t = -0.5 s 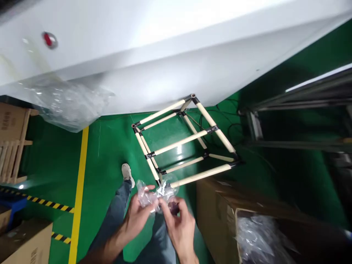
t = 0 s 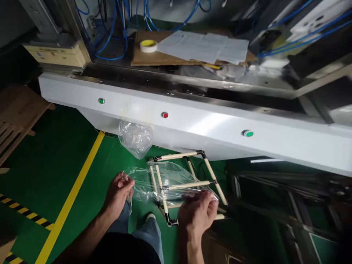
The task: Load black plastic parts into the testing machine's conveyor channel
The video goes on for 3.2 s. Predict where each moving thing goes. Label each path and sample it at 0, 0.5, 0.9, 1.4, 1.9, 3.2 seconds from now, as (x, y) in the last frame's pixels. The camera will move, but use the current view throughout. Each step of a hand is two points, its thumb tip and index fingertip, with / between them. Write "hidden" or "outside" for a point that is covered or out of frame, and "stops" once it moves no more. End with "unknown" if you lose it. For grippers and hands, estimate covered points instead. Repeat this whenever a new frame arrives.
clear plastic bag: (164, 183) (162, 153) (140, 119) (152, 89) (151, 42) (138, 84)
left hand: (135, 179)/(125, 182) (124, 132)/(122, 133) (155, 100)/(154, 111) (130, 64)/(130, 86) (120, 25)/(116, 42) (123, 74)/(121, 73)
right hand: (207, 186)/(199, 193) (214, 154)/(206, 156) (176, 117)/(161, 100) (173, 84)/(181, 91) (180, 37)/(186, 53) (141, 100)/(147, 87)

